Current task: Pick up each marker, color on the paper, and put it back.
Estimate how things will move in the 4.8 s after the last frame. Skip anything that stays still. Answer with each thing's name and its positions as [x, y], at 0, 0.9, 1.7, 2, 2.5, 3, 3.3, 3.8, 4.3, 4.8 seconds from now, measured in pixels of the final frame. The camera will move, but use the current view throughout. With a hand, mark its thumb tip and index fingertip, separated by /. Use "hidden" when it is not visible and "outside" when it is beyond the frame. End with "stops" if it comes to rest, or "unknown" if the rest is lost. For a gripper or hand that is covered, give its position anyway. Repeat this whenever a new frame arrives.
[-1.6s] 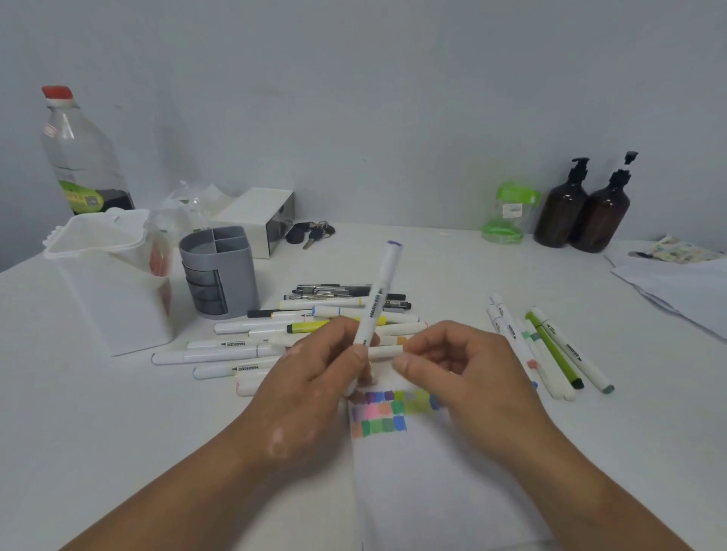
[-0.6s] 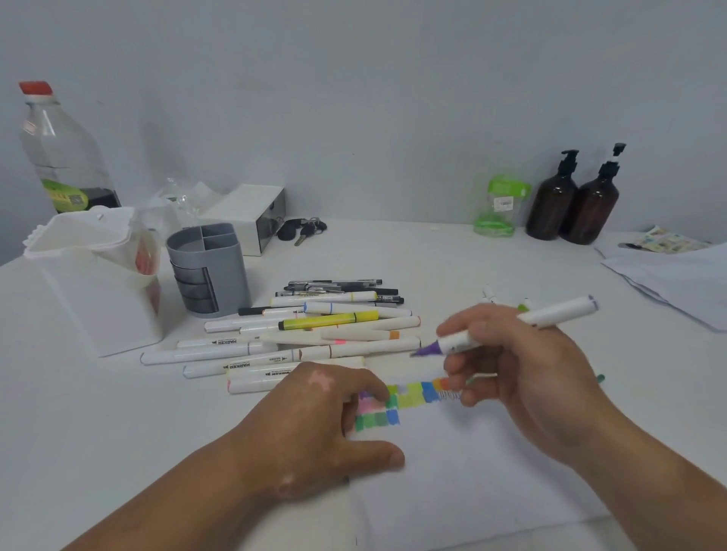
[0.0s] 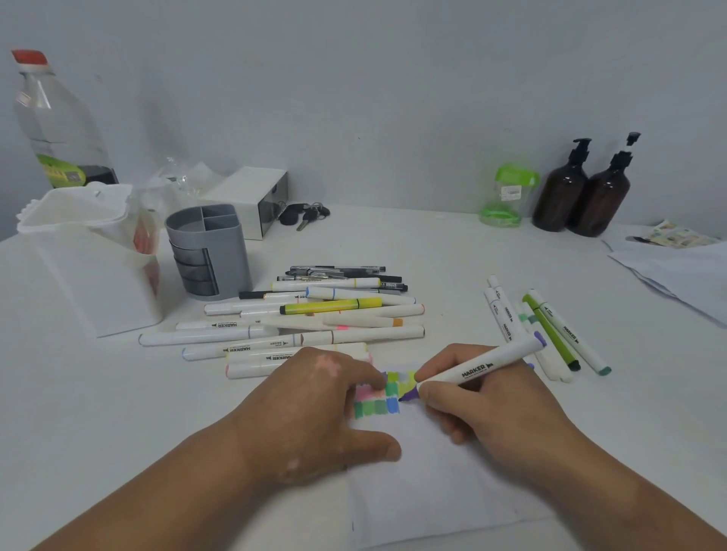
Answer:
white marker with purple ends: [474, 368] [477, 369] [524, 336] [535, 328] [515, 335] [482, 347] [476, 351] [432, 368] [517, 357] [616, 345]
left hand: [409, 455]/[391, 382] [411, 455]/[392, 378] [391, 410]/[388, 362] [333, 342]/[361, 321] [384, 352]/[391, 349] [395, 356]/[409, 350] [390, 356]/[406, 357] [370, 332]/[385, 312] [376, 351]/[389, 341] [348, 319]/[361, 324]
right hand: [422, 393]/[419, 391] [427, 392]/[422, 391] [462, 354]/[465, 356] [472, 338]/[480, 348] [462, 347]/[459, 342] [448, 354]/[427, 344] [442, 354]/[422, 343] [442, 394]/[431, 384] [610, 344]/[598, 357] [478, 328]/[470, 319]

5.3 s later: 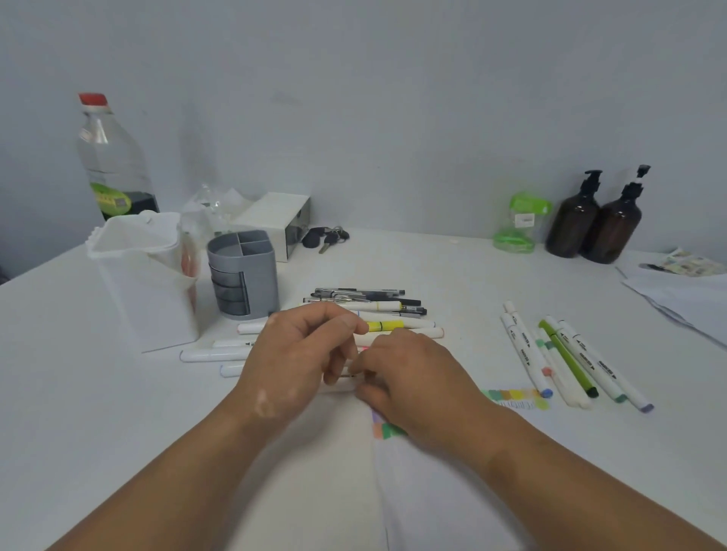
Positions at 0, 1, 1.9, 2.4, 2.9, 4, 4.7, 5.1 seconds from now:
white marker with pink ends: [338, 384] [444, 328] [462, 355] [562, 343] [526, 389] [517, 398] [555, 375] [561, 361]
left hand: [353, 323]/[367, 335] [405, 384]/[409, 387] [416, 367]/[420, 385] [452, 459]/[429, 398] [444, 475]/[428, 403] [442, 472]/[429, 403] [444, 438]/[421, 393] [397, 370]/[411, 347]
right hand: [355, 372]/[344, 364] [448, 351]/[428, 351] [443, 370]/[426, 355] [517, 347]/[502, 345] [457, 408]/[465, 410] [452, 421]/[462, 422] [486, 392]/[494, 398] [519, 366]/[512, 361]

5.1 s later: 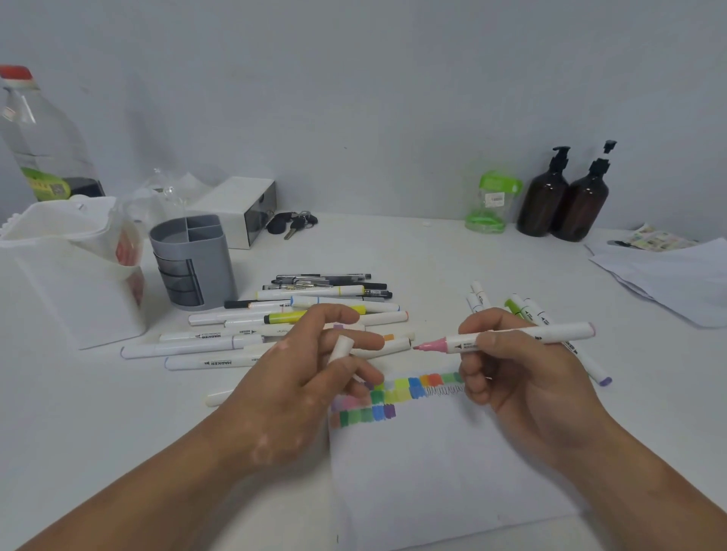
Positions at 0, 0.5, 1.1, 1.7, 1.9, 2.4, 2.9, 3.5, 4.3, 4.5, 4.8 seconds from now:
white marker with pink ends: [505, 339] [487, 342] [446, 363] [321, 388] outside outside outside outside hidden hidden hidden
white marker with pale yellow ends: [220, 398] [220, 398] [220, 398] [220, 398] [220, 398] [220, 398] [220, 398] [220, 398] [282, 390] [300, 383] [370, 286]
left hand: [350, 356]/[363, 332] [372, 363]/[380, 352] [375, 373]/[388, 370] [253, 403]/[263, 403] outside outside outside outside [246, 389]/[264, 371] [264, 395]/[280, 386] [371, 317]/[393, 315]
right hand: [472, 345]/[464, 341] [468, 347]/[457, 346] [439, 367]/[418, 350] [461, 436]/[478, 370] outside outside outside outside [435, 376]/[441, 368] [429, 361]/[434, 354] [406, 340]/[414, 335]

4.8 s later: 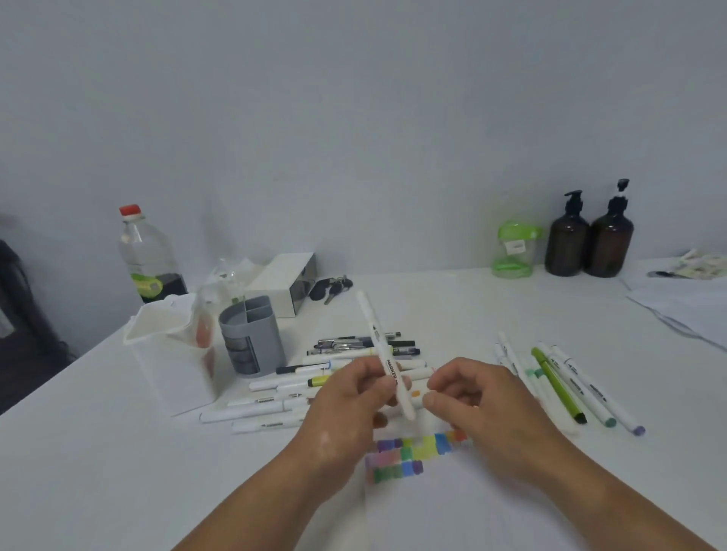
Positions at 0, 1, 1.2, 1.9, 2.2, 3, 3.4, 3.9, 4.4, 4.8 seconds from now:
white marker with pale yellow ends: [385, 354] [435, 396] [453, 404] [487, 424] [483, 425] [477, 428] [477, 427] [475, 432] [486, 418] [504, 392]
left hand: [391, 379]/[409, 377] [404, 405]/[411, 419] [424, 422]/[423, 416] [436, 499]/[425, 437] [435, 498]/[425, 438] [435, 500]/[424, 439] [436, 499]/[425, 437] [436, 498]/[425, 436] [434, 498]/[421, 436] [378, 408]/[391, 385]
right hand: [422, 398]/[428, 394] [446, 401]/[446, 386] [426, 417]/[432, 409] [439, 448]/[432, 444] [436, 446]/[430, 443] [439, 449]/[432, 447] [438, 448]/[436, 451] [440, 453]/[430, 450] [446, 435]/[438, 435] [475, 402]/[471, 392]

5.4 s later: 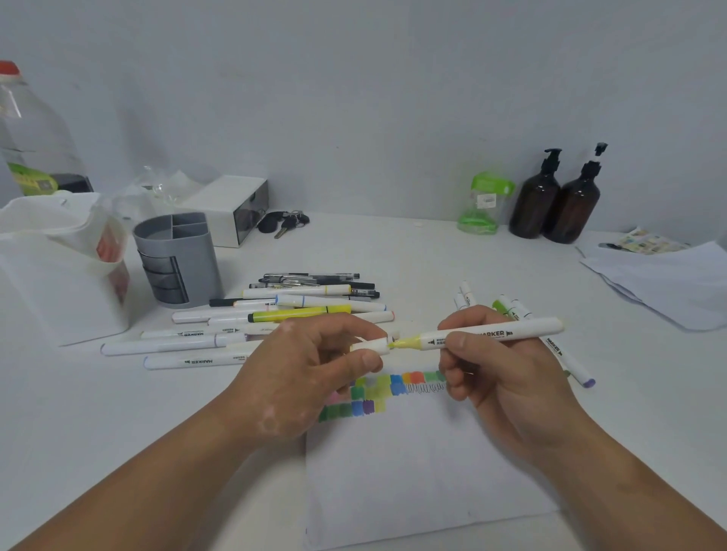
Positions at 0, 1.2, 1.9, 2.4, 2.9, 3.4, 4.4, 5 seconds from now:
white marker with pale yellow ends: [477, 334] [410, 346] [569, 329] [570, 335] [572, 343] stops
white marker with brown ends: hidden hidden [337, 354] [360, 333] [364, 311] [373, 324] [442, 339] [442, 356]
left hand: [378, 354]/[388, 338] [354, 332]/[371, 327] [328, 359]/[334, 344] [343, 342]/[351, 338] [355, 319]/[380, 312] [339, 302]/[347, 290] [401, 408]/[387, 353] [385, 430]/[370, 373]
right hand: [443, 345]/[440, 337] [440, 365]/[435, 345] [583, 341]/[579, 358] [507, 306]/[500, 306] [392, 351]/[401, 341] [414, 353]/[410, 349] [416, 353]/[421, 353] [394, 374]/[397, 374]

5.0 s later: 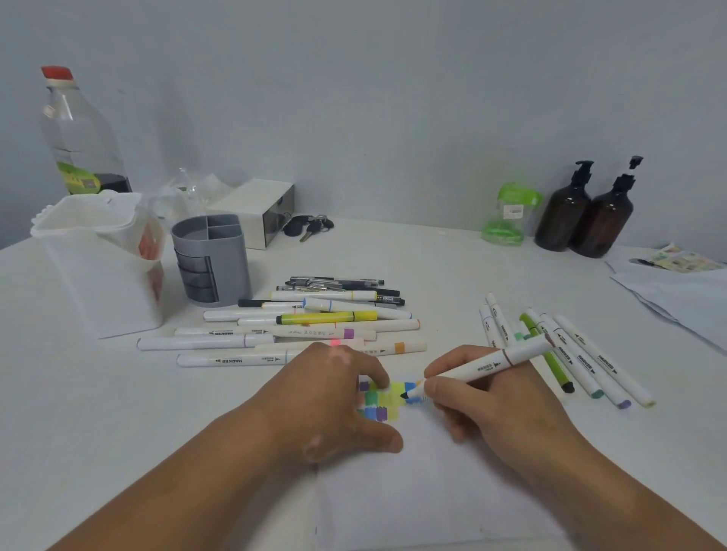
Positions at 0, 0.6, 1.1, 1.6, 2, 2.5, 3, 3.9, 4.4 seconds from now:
white marker with brown ends: [477, 368] [464, 380] [465, 379] [471, 376] [523, 343] [531, 332] [513, 338] [467, 370] [480, 348]
left hand: [414, 440]/[398, 381] [415, 446]/[399, 384] [416, 448]/[398, 385] [414, 448]/[397, 382] [366, 362]/[379, 333] [378, 340]/[380, 326] [390, 357]/[400, 347] [408, 382]/[422, 370] [418, 363]/[416, 363]
right hand: [424, 384]/[428, 384] [418, 399]/[414, 392] [422, 401]/[419, 397] [428, 401]/[426, 398] [469, 351]/[477, 355] [495, 339]/[491, 339] [478, 344]/[477, 343] [430, 385]/[428, 374] [456, 360]/[447, 347]

